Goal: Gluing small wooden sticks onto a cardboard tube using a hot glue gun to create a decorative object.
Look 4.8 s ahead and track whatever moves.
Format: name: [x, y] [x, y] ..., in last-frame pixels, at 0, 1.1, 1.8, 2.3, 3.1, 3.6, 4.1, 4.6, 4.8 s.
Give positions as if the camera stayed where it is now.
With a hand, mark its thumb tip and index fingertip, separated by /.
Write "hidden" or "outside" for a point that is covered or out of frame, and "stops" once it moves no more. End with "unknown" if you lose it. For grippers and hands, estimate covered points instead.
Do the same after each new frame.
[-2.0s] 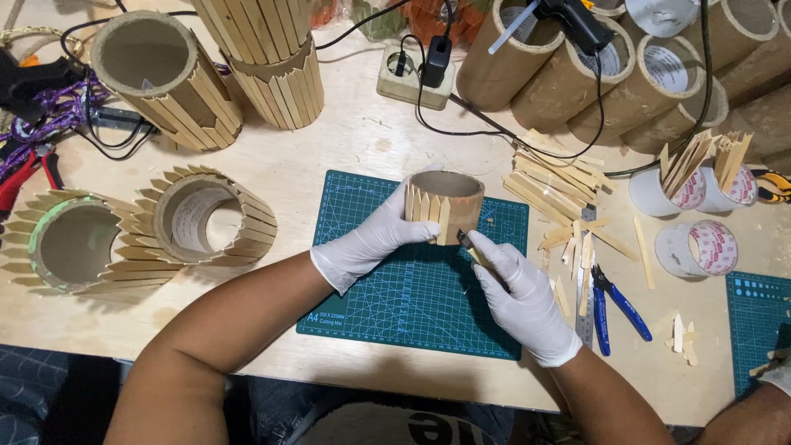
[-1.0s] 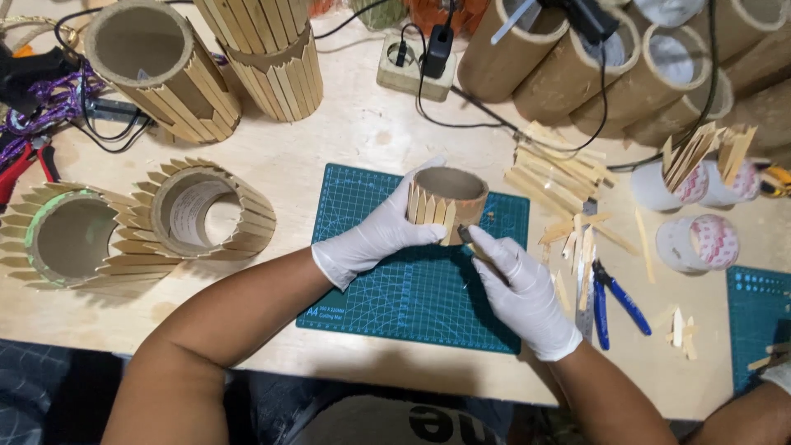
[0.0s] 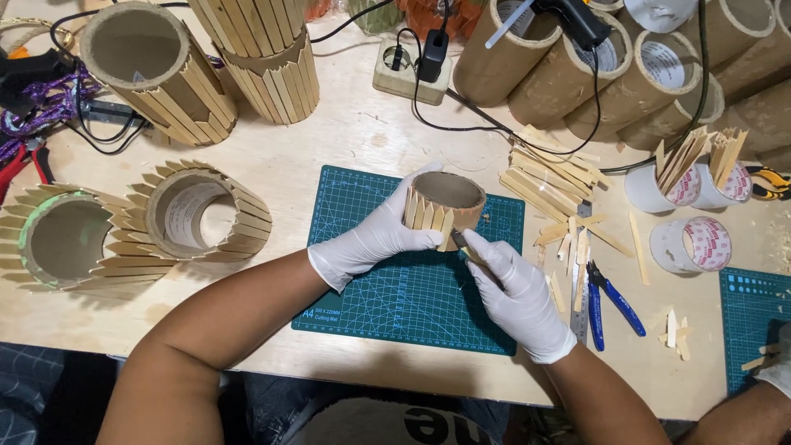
short cardboard tube partly covered with sticks: [445, 209] [442, 204] [438, 198] [437, 198] [436, 193] [438, 197] stops
pale yellow utility knife: [473, 255] [477, 255] [469, 256] [467, 255] [466, 253] [468, 256] [467, 258] [482, 252] [491, 248]
left hand: [447, 243]/[441, 169] [447, 235]/[436, 166] [450, 239]/[428, 153] [448, 238]/[426, 154] [448, 234]/[420, 153] [450, 238]/[429, 156] stops
right hand: [474, 265]/[467, 233] [486, 268]/[472, 229] [476, 268]/[465, 228] [475, 268]/[466, 228] [471, 264]/[465, 222] [472, 268]/[463, 228] [472, 271]/[464, 231] [484, 266]/[480, 224] [493, 263]/[498, 218]

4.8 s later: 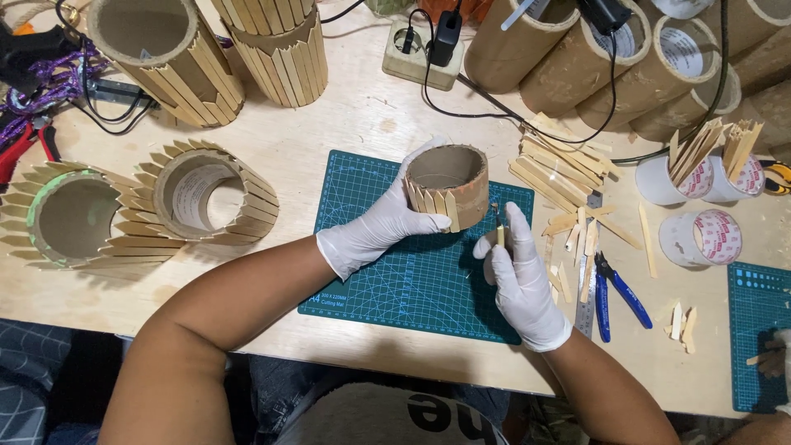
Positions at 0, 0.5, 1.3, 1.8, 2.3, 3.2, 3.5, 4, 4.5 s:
short cardboard tube partly covered with sticks: [446, 187] [455, 201] [438, 179] [450, 198] [446, 192] [423, 153] [426, 156] [440, 184] [426, 159]
pale yellow utility knife: [501, 236] [522, 248] [544, 244] [522, 235] [532, 238] [640, 242] [635, 233] [516, 251] [605, 261]
left hand: [457, 225]/[440, 144] [459, 248]/[449, 153] [451, 221]/[430, 136] [454, 234]/[443, 140] [451, 237]/[437, 142] [415, 168]/[417, 127] [418, 176]/[423, 129] [449, 214]/[439, 149] [431, 178]/[417, 129]
right hand: [502, 250]/[509, 206] [483, 233]/[491, 219] [513, 229]/[516, 220] [484, 240]/[498, 229] [477, 241]/[495, 231] [617, 209]/[605, 198] [606, 208]/[582, 202] [478, 253]/[465, 220] [548, 248]/[549, 218]

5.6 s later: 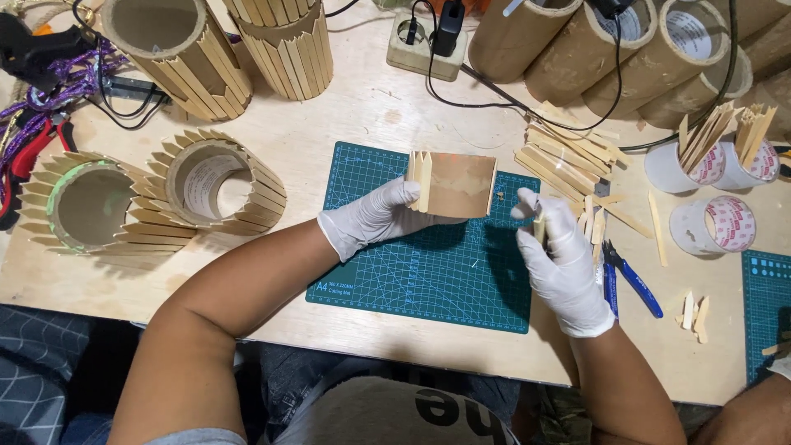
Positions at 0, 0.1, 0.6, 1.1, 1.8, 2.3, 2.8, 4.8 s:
pale yellow utility knife: [540, 230] [537, 230] [516, 227] [499, 231] [500, 236] [512, 229] [509, 224] [699, 290]
left hand: [426, 189]/[458, 158] [426, 190]/[458, 158] [454, 202]/[462, 144] [472, 228]/[443, 128] [475, 223]/[435, 132] [460, 208]/[439, 130] [455, 189]/[454, 143] [435, 183]/[456, 145]
right hand: [522, 232]/[522, 186] [519, 235]/[521, 191] [516, 242]/[510, 200] [501, 248]/[496, 212] [504, 247]/[496, 219] [513, 244]/[499, 205] [513, 239]/[503, 198] [624, 369]/[596, 338]

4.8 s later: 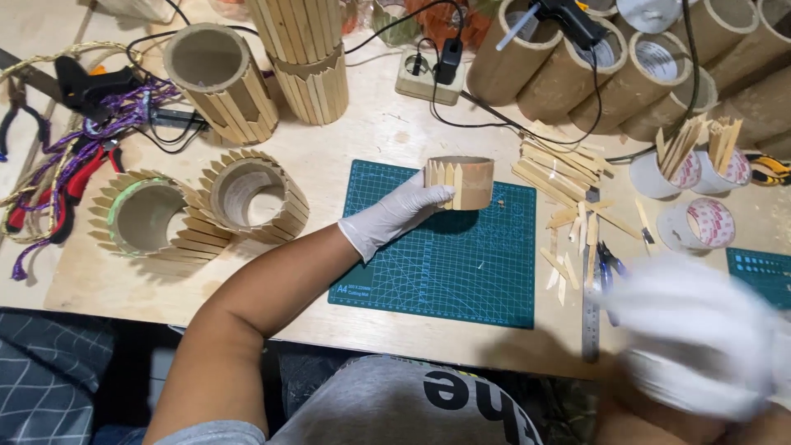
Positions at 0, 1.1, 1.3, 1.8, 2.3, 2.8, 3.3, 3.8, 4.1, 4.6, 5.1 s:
short cardboard tube partly covered with sticks: [460, 183] [464, 183] [465, 185] [464, 186] [463, 186] [461, 185] [462, 186] [460, 185] [481, 141] [499, 77] [492, 80]
black hot glue gun with glue stick: [566, 17] [568, 7] [568, 7] [564, 80] [559, 188] [544, 202] [587, 138] outside [727, 158] [639, 169] [621, 173]
left hand: [451, 191]/[466, 160] [457, 191]/[467, 161] [457, 191]/[471, 162] [457, 193]/[470, 163] [468, 195]/[466, 158] [468, 195]/[466, 158] [468, 195]/[468, 155] [455, 194]/[465, 161] [487, 159]/[488, 113] [492, 118]/[477, 28] [488, 127]/[475, 28]
right hand: [627, 341]/[601, 316] [532, 60]/[521, 46] [573, 24]/outside outside [523, 211]/[529, 192] [513, 218]/[514, 213] [547, 163]/[541, 185] outside [667, 188]/[675, 147] [601, 194]/[623, 169] [578, 194]/[584, 173]

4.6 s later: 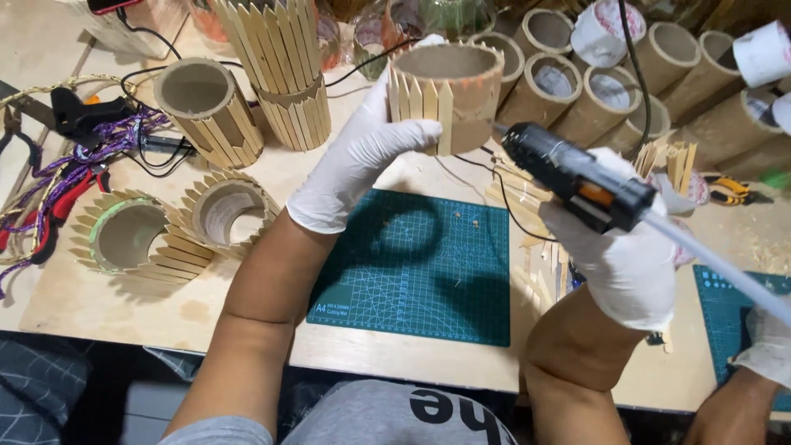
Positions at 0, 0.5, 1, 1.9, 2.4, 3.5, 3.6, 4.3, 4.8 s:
short cardboard tube partly covered with sticks: [446, 96] [437, 98] [444, 102] [447, 104] [448, 104] [451, 105] [451, 105] [425, 79] [451, 102]
black hot glue gun with glue stick: [576, 177] [560, 180] [553, 179] [549, 176] [555, 177] [553, 178] [553, 178] [557, 110] [510, 54]
left hand: [436, 130]/[429, 57] [429, 136]/[425, 56] [438, 136]/[427, 50] [442, 141]/[430, 62] [442, 138]/[430, 57] [443, 138]/[430, 70] [443, 136]/[429, 68] [425, 105]/[413, 46] [434, 118]/[435, 74]
right hand: [548, 202]/[565, 178] [527, 202]/[533, 184] [525, 205]/[532, 188] [521, 203]/[534, 186] [526, 200]/[542, 181] [530, 200]/[544, 189] [527, 203]/[539, 195] [540, 136]/[544, 130] [492, 80]/[522, 42]

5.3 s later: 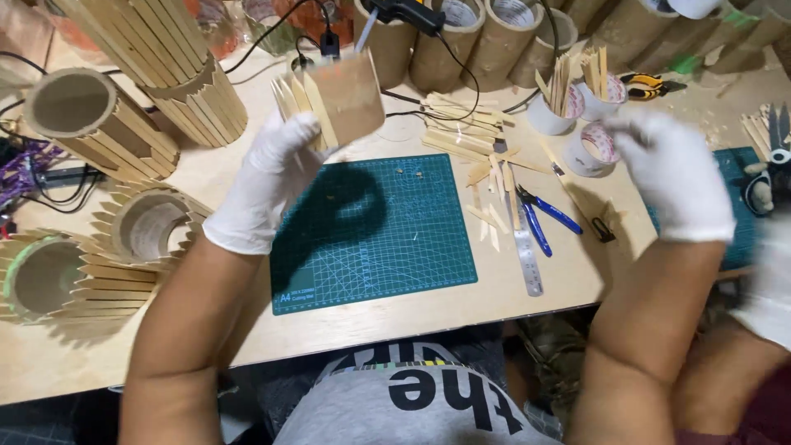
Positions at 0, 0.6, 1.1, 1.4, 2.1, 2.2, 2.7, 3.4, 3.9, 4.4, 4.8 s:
short cardboard tube partly covered with sticks: [331, 104] [342, 179] [344, 177] [345, 174] [344, 177] [346, 177] [346, 178] [345, 177] [346, 179] [350, 175] [353, 177]
bunch of short pointed wooden sticks: [606, 212] [608, 204] [600, 201] [598, 200] [597, 171] [541, 172] [396, 219] stops
single short pointed wooden stick: hidden hidden hidden hidden hidden hidden hidden [420, 173] [412, 162] [368, 171] [366, 176]
left hand: [317, 121]/[332, 68] [337, 190]/[344, 156] [332, 183]/[346, 154] [331, 181]/[351, 153] [327, 182]/[346, 154] [328, 183]/[347, 154] [340, 183]/[341, 151] [336, 182]/[341, 149] [339, 180]/[345, 150] [348, 178]/[349, 148] [355, 182]/[352, 147]
right hand: [619, 140]/[604, 125] [602, 214]/[612, 195] [591, 214]/[602, 198] [595, 215]/[597, 196] [583, 178]/[588, 161] [518, 182]/[522, 159] [405, 199]/[395, 188] [402, 192]/[413, 151] [400, 187]/[411, 135] [369, 201]/[346, 135] [365, 203]/[349, 143]

